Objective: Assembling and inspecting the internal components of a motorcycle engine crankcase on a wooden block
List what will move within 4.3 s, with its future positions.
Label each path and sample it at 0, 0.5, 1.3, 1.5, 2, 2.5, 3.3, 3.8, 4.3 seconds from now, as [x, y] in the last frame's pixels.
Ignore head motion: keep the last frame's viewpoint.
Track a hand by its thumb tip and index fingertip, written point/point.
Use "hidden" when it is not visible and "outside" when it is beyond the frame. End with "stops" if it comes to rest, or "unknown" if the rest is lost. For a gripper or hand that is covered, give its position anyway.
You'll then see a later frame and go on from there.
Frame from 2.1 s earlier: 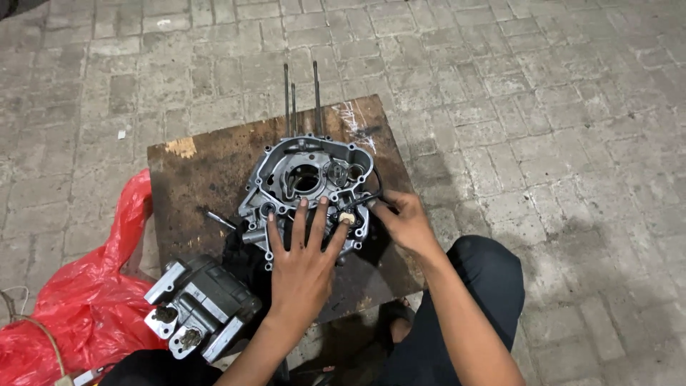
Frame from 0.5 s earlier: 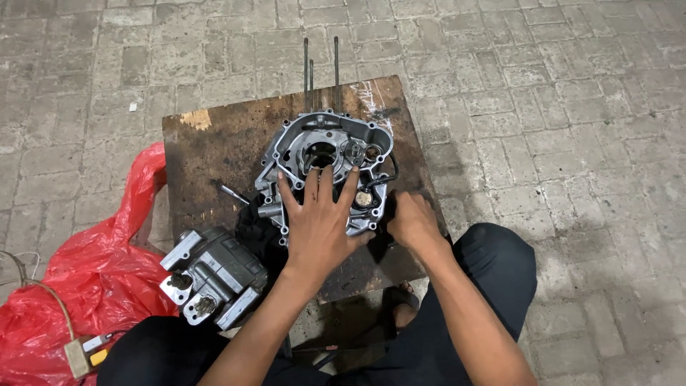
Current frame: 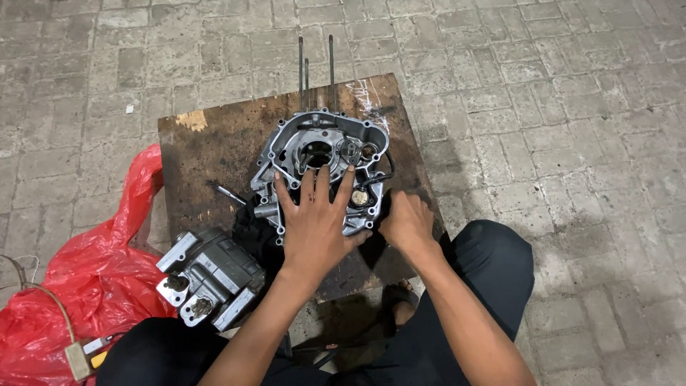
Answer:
silver scraper blade: hidden hidden hidden [409, 192] [433, 158] [376, 164] [354, 175] [380, 167] [387, 175]
left hand: [361, 236]/[348, 168] [361, 237]/[348, 169] [363, 238]/[349, 170] [363, 238]/[350, 169] [366, 238]/[345, 170] [369, 238]/[337, 176] stops
right hand: [394, 219]/[393, 218] [394, 220]/[399, 215] [392, 215]/[399, 213] [417, 205]/[416, 204] [419, 158]/[420, 158] [373, 178]/[364, 163] [368, 182]/[355, 170] [379, 165]/[369, 160] [379, 181]/[372, 170]

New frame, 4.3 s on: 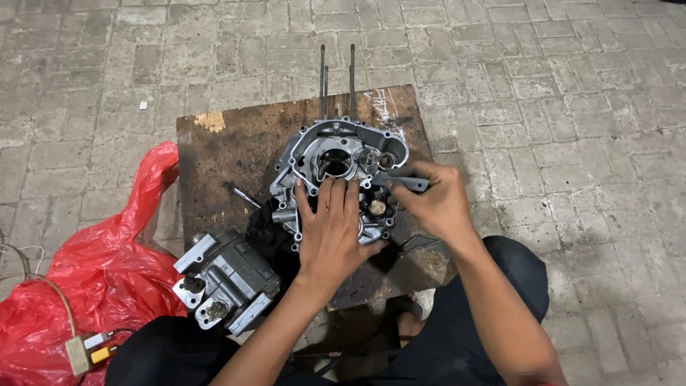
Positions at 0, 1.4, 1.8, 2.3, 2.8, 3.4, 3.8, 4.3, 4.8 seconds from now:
silver scraper blade: [402, 182] [401, 186] [403, 185] [421, 168] [417, 165] [409, 158] [404, 154] [398, 148] [413, 170]
right hand: [393, 188]/[387, 177] [388, 184]/[385, 178] [391, 186]/[387, 182] [424, 177]/[418, 164] [414, 178]/[414, 168] [406, 160]/[403, 168] [394, 148]/[401, 158] [401, 155]/[413, 154] [413, 167]/[411, 169]

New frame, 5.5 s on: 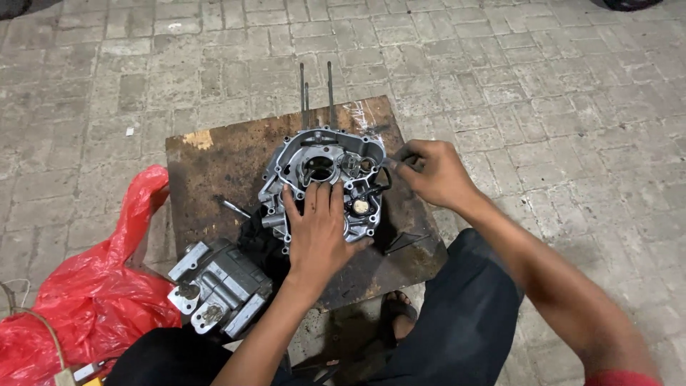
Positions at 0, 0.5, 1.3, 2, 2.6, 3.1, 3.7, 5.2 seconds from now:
silver scraper blade: [397, 163] hidden hidden [378, 170] [359, 183] [365, 179] [375, 202] [387, 220]
left hand: [365, 242]/[336, 184] [365, 242]/[336, 185] [363, 241]/[336, 184] [367, 242]/[335, 184] [367, 243]/[337, 188] [369, 242]/[337, 186] [371, 219]/[349, 192] [340, 215]/[332, 225]
right hand: [399, 171]/[399, 165] [386, 172]/[385, 166] [394, 157]/[384, 163] [378, 182]/[370, 171] [369, 186]/[356, 184] [366, 185]/[361, 183] [370, 208]/[369, 192] [391, 226]/[403, 213]

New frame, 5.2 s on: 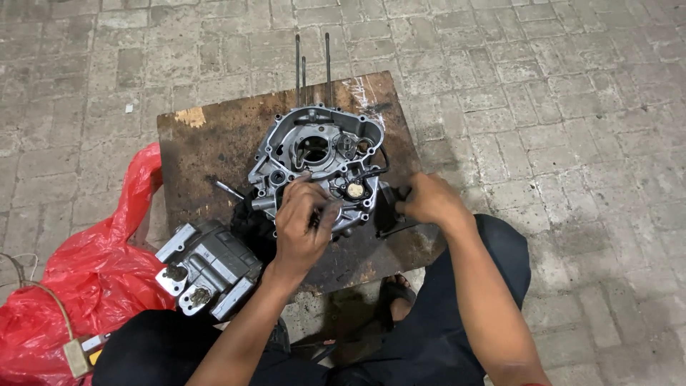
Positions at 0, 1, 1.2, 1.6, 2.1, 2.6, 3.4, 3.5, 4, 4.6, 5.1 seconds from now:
dark piece of sandpaper: [401, 224] [401, 204] [429, 167] [358, 167] [341, 165] hidden hidden hidden hidden hidden hidden
left hand: [338, 199]/[330, 209] [350, 200]/[343, 194] [348, 198]/[343, 192] [352, 192]/[336, 169] [315, 179]/[324, 176] [327, 178]/[332, 167] [326, 180]/[340, 166] [328, 177]/[341, 166] [333, 169]/[350, 154] [328, 188]/[337, 155] [327, 181]/[337, 165]
right hand: [396, 210]/[409, 197] [390, 219]/[390, 209] [410, 178]/[414, 172] [361, 191]/[362, 194] [368, 177]/[370, 173] [408, 155]/[409, 160] [404, 157]/[408, 166] stops

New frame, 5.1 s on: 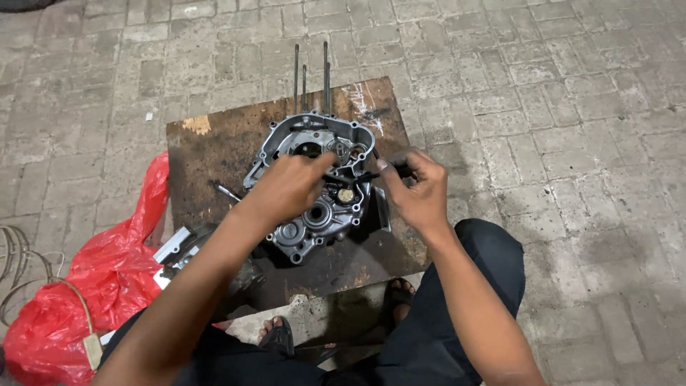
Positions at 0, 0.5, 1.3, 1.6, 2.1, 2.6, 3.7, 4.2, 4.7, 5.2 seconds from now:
left hand: [315, 182]/[326, 167] [317, 186]/[322, 161] [315, 181]/[326, 163] [319, 182]/[327, 158] [328, 187]/[331, 182] [326, 179]/[333, 173] [333, 182]/[324, 181] [324, 186]/[320, 179] [333, 186]/[322, 178] [325, 182]/[317, 186]
right hand: [381, 160]/[387, 172] [382, 160]/[387, 175] [383, 160]/[386, 173] [383, 160]/[387, 175] [379, 161]/[386, 175] [378, 162]/[380, 175] [357, 179]/[360, 172] [350, 193]/[357, 182] [350, 189]/[348, 167] [345, 182]/[347, 182]

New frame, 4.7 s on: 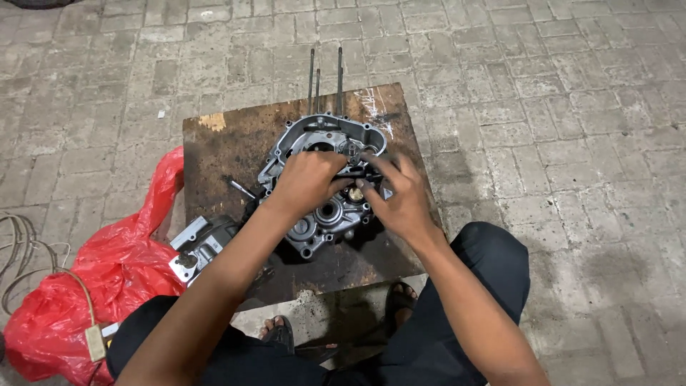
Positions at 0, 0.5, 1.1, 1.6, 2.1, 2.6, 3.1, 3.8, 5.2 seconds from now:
dark piece of sandpaper: [341, 178] [340, 177] [338, 175] [329, 167] [327, 171] [324, 177] [337, 169] hidden hidden
left hand: [345, 182]/[334, 174] [337, 177]/[329, 180] [339, 180]/[332, 175] [325, 174]/[333, 169] [326, 175]/[324, 174] [326, 182]/[332, 178] [336, 176]/[333, 164] [333, 178]/[326, 178] [337, 183]/[326, 174]
right hand: [362, 184]/[362, 162] [357, 178]/[360, 178] [355, 182]/[354, 174] [367, 161]/[364, 161] [389, 148]/[379, 155] [390, 151]/[381, 160] [384, 154]/[380, 173] [382, 154]/[382, 180] [379, 160]/[375, 174]

